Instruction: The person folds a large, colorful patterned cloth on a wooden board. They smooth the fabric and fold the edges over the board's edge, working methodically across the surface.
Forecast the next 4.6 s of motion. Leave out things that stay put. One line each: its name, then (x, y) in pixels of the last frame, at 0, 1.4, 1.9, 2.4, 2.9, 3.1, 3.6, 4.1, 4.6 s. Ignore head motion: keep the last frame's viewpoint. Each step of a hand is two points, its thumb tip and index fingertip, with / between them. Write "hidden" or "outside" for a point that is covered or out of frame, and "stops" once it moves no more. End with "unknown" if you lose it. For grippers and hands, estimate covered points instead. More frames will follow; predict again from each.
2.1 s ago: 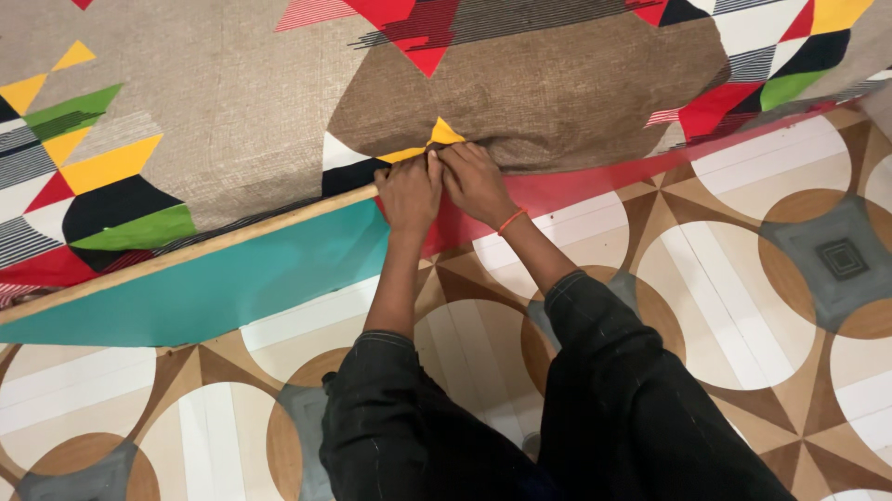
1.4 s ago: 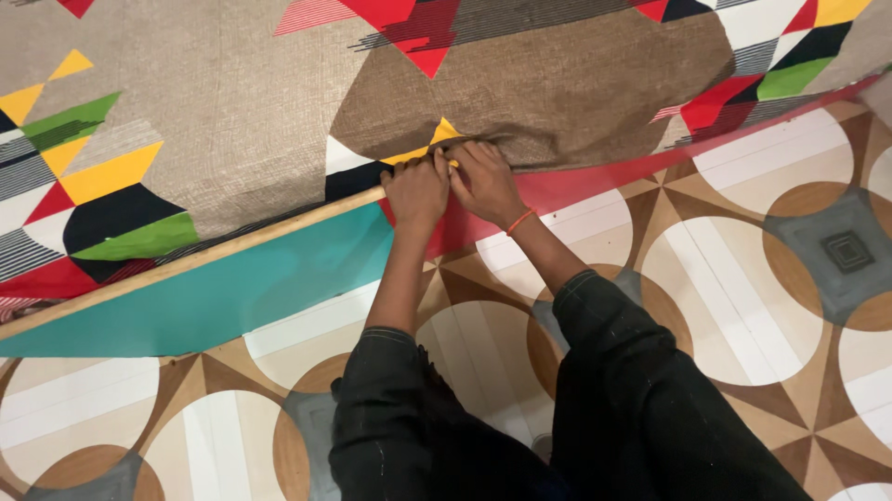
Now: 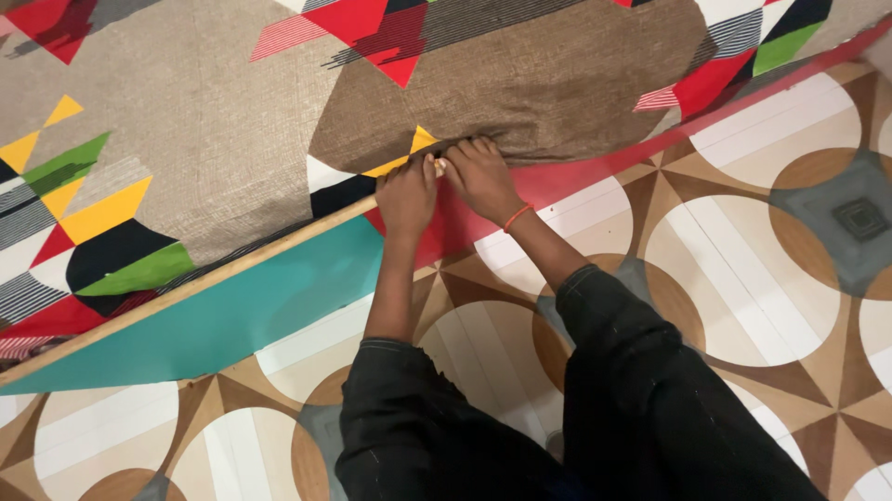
left hand: (428, 157)/(423, 164) (426, 153)/(425, 150) (401, 138)/(375, 107) (430, 165)/(421, 138) (429, 164)/(421, 163) (429, 161)/(421, 162) (434, 157)/(420, 173) (434, 165)/(428, 159) (431, 163)/(420, 171)
right hand: (443, 164)/(449, 160) (442, 159)/(439, 144) (441, 160)/(438, 146) (448, 150)/(438, 140) (436, 161)/(437, 158) (435, 157)/(436, 158) (449, 158)/(449, 159) (440, 166)/(443, 165) (442, 161)/(445, 165)

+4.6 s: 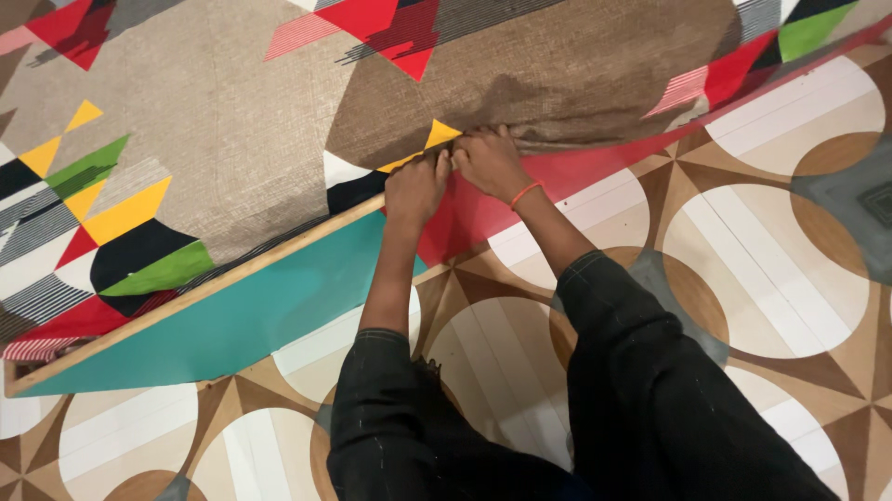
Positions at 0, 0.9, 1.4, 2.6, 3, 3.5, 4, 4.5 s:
left hand: (445, 154)/(434, 163) (443, 151)/(431, 161) (441, 150)/(430, 160) (477, 139)/(462, 155) (471, 134)/(450, 161) (473, 133)/(464, 149) (476, 141)/(465, 164) (443, 148)/(432, 168)
right hand: (456, 152)/(459, 156) (476, 129)/(481, 119) (470, 125)/(477, 126) (490, 123)/(486, 116) (487, 130)/(492, 127) (485, 130)/(494, 127) (488, 130)/(483, 127) (479, 123)/(486, 124)

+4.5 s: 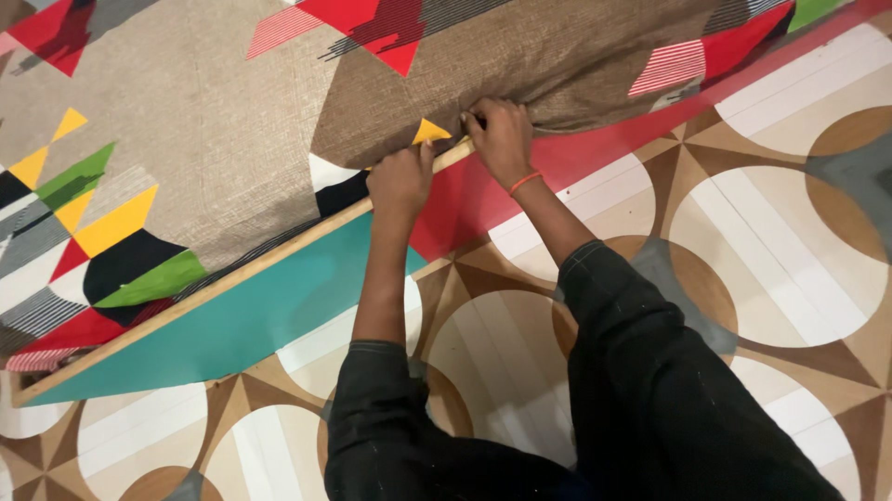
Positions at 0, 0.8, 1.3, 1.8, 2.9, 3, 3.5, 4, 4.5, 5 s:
left hand: (428, 143)/(419, 163) (439, 152)/(432, 159) (441, 145)/(433, 160) (444, 140)/(436, 169) (446, 142)/(440, 159) (446, 144)/(440, 160) (439, 142)/(433, 161) (445, 141)/(434, 155) (451, 132)/(441, 144) (453, 137)/(439, 162)
right hand: (465, 115)/(473, 116) (440, 131)/(454, 133) (446, 140)/(454, 145) (450, 142)/(460, 153) (450, 140)/(459, 148) (451, 144)/(460, 151) (442, 144)/(455, 150) (451, 140)/(453, 138) (526, 78)/(534, 74) (535, 97)/(550, 103)

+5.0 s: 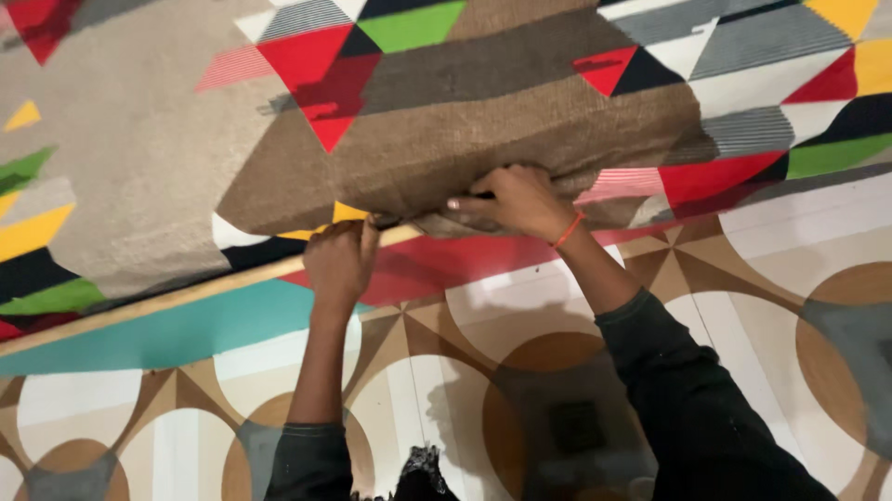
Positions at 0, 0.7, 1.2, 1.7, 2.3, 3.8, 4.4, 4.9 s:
colorful patterned cloth: (336, 156) (345, 146) (342, 152) (328, 154) (334, 166) (396, 153) (320, 162) (340, 165)
left hand: (373, 220)/(360, 238) (451, 197)/(440, 207) (420, 176)/(423, 189) (440, 182)/(425, 192) (437, 176)/(433, 191) (371, 136)/(358, 134) (442, 196)/(435, 161) (302, 229)/(244, 220)
right hand: (455, 205)/(481, 208) (468, 187)/(478, 189) (463, 204)/(471, 199) (475, 220)/(473, 206) (475, 219)/(476, 205) (479, 202)/(482, 193) (452, 191)/(460, 191) (472, 192)/(485, 193)

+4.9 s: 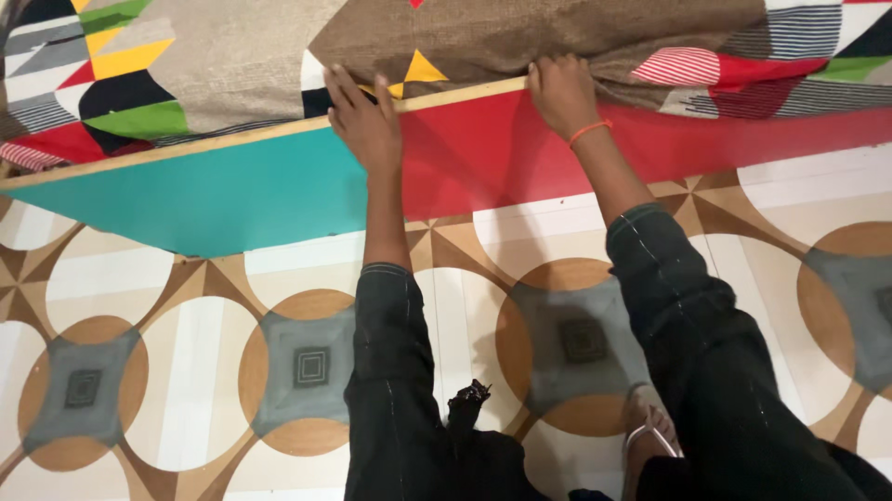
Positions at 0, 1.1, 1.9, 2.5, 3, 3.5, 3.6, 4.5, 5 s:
colorful patterned cloth: (425, 22) (405, 11) (416, 12) (411, 14) (421, 9) (416, 10) (413, 11) (410, 10) (405, 13)
left hand: (384, 78)/(338, 62) (504, 55)/(491, 84) (518, 52)/(506, 72) (524, 56)/(502, 90) (523, 55)/(519, 54) (542, 27)/(537, 31) (542, 33)/(534, 45) (540, 40)/(520, 74) (537, 31)/(526, 65)
right hand: (532, 68)/(541, 75) (511, 68)/(517, 70) (528, 75)/(538, 70) (534, 75)/(535, 64) (541, 45)/(539, 33) (537, 58)/(542, 55) (537, 61)/(541, 57) (545, 57)/(558, 46) (539, 73)/(551, 48)

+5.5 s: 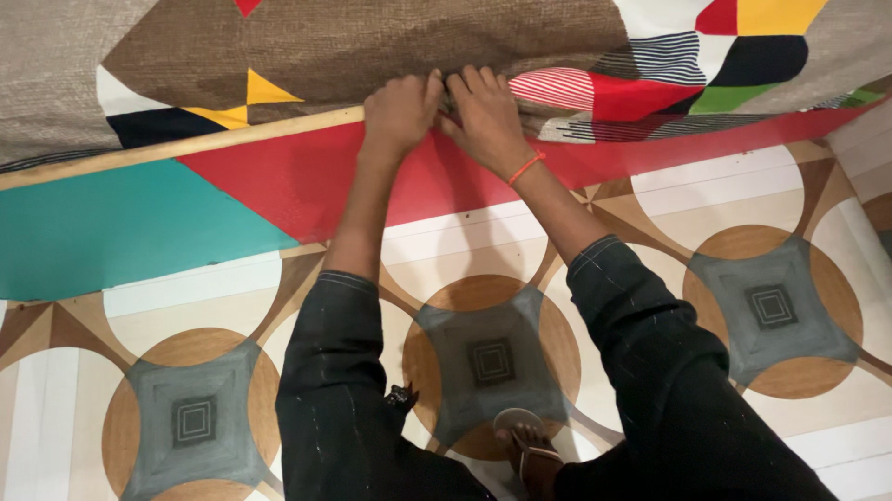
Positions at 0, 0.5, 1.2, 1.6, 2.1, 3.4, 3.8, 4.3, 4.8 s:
left hand: (437, 70)/(425, 97) (437, 67)/(429, 79) (491, 55)/(472, 84) (475, 72)/(459, 92) (477, 79)/(463, 85) (496, 67)/(480, 84) (496, 71)/(484, 74) (494, 80)/(484, 87) (495, 75)/(487, 87)
right hand: (440, 119)/(452, 91) (441, 119)/(451, 93) (439, 136)/(441, 102) (488, 137)/(482, 128) (493, 69)/(501, 77) (509, 69)/(519, 73) (503, 70)/(515, 86) (511, 64)/(520, 71) (504, 66)/(513, 77)

